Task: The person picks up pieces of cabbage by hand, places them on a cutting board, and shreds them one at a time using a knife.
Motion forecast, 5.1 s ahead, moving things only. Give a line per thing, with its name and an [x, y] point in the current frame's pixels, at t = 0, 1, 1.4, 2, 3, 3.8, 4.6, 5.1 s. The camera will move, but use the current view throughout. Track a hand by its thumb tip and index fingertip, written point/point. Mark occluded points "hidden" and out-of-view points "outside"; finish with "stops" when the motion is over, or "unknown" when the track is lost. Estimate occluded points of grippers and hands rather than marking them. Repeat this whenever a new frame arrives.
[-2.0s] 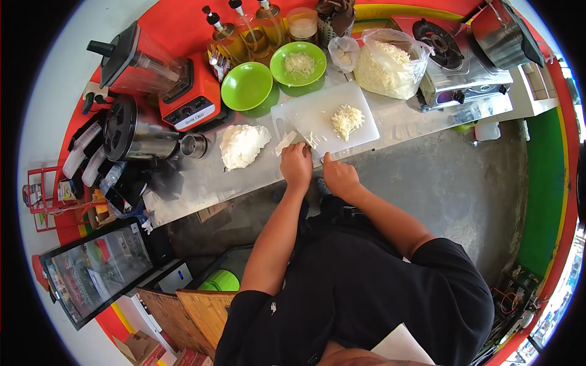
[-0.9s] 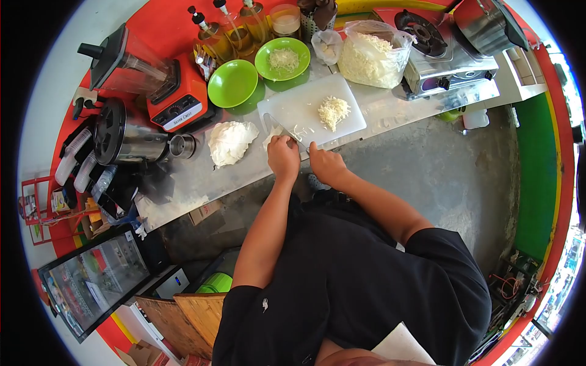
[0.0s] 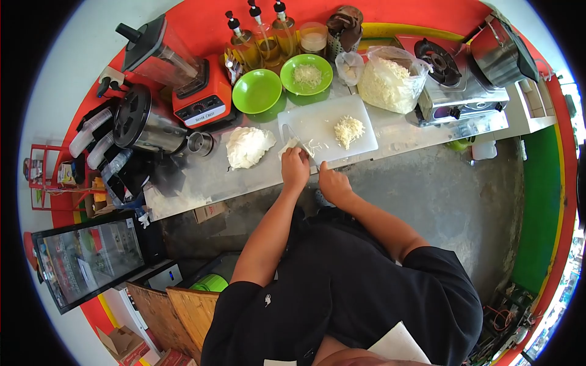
kitchen knife: [308, 152] [312, 146] [312, 150] [311, 150] [307, 146] [340, 146] [337, 148] [328, 144]
cabbage leaf strip: [287, 146] [287, 146] [287, 146] [287, 146] [292, 143] [291, 145] [315, 151] [312, 146]
left hand: [303, 155]/[302, 153] [311, 151]/[310, 150] [308, 150]/[309, 150] [308, 152]/[309, 151] [296, 154]/[293, 146] [290, 150]/[286, 148] [310, 152]/[309, 150] [317, 155]/[316, 148]
right hand: [325, 177]/[327, 172] [325, 177]/[330, 171] [325, 176]/[328, 170] [323, 174]/[326, 166] [317, 171]/[324, 167] [346, 172]/[354, 168] [340, 170]/[348, 174] [335, 159]/[338, 151]

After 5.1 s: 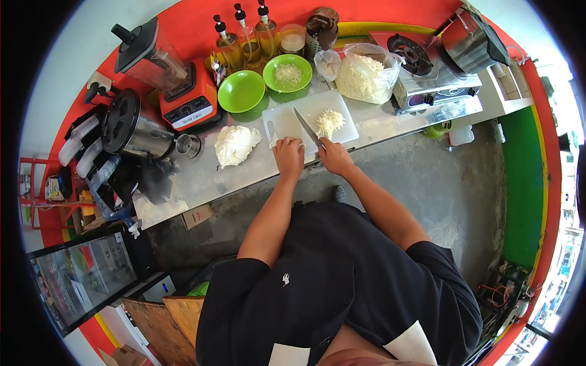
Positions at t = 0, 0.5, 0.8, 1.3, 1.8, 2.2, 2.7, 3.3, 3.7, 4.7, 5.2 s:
kitchen knife: [312, 135] [317, 133] [310, 134] [310, 135] [314, 140] [315, 130] [328, 141] [343, 126] [347, 126] [344, 142] [353, 142]
cabbage leaf strip: [297, 140] [300, 132] [300, 136] [306, 136] [312, 143] [311, 138] hidden hidden hidden hidden hidden
left hand: [302, 147]/[301, 141] [303, 135]/[303, 133] [302, 137]/[301, 134] [311, 143]/[310, 141] [311, 145]/[310, 141] [312, 151]/[325, 136] [308, 138]/[323, 126] [323, 131]/[322, 120] [329, 140]/[342, 122] [313, 136]/[318, 114] [313, 138]/[320, 115]
right hand: [320, 149]/[322, 142] [326, 149]/[333, 152] [318, 149]/[324, 151] [318, 152]/[327, 155] [324, 157]/[329, 158] [328, 149]/[334, 148] [339, 155]/[345, 153] [349, 144]/[349, 152] [350, 136]/[347, 144] [358, 159]/[361, 170] [365, 160]/[367, 170]

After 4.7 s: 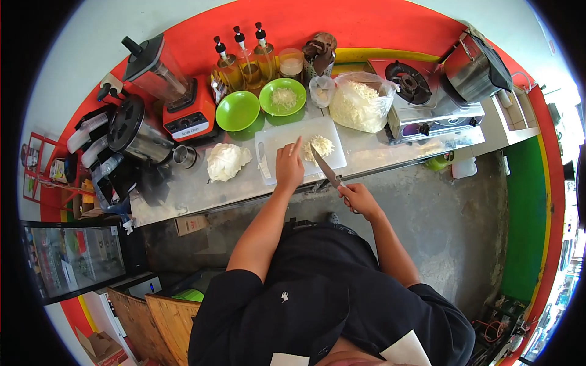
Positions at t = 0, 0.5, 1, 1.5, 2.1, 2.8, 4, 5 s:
kitchen knife: [327, 169] [336, 169] [312, 170] [300, 168] [299, 167] [297, 165] [297, 165] [294, 169]
left hand: [299, 160]/[305, 140] [299, 162]/[307, 140] [294, 171]/[295, 164] [293, 164]/[293, 164] [292, 164]/[292, 163] [290, 164]/[291, 162] stops
right hand: [339, 187]/[342, 198] [347, 188]/[348, 199] [322, 189]/[328, 189] [308, 187]/[314, 184] [312, 187]/[315, 185] [312, 184]/[314, 181] [312, 185]/[313, 181] [310, 188]/[312, 185]

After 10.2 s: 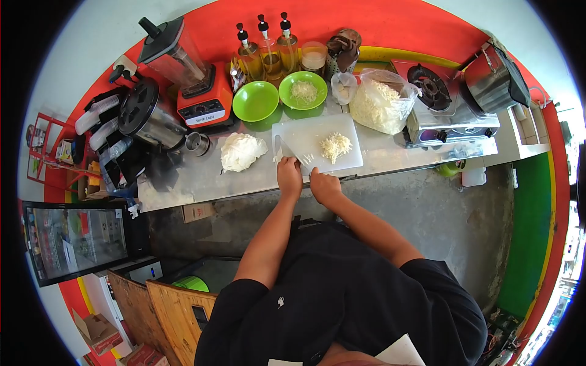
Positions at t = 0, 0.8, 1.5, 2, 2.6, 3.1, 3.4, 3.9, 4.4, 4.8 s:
kitchen knife: [301, 162] [301, 163] [299, 162] [319, 157] [313, 159] stops
right hand: [316, 181]/[318, 177] [315, 181]/[318, 178] [314, 181]/[317, 177] [331, 183]/[334, 178] [322, 181]/[326, 176] [320, 176]/[322, 174] stops

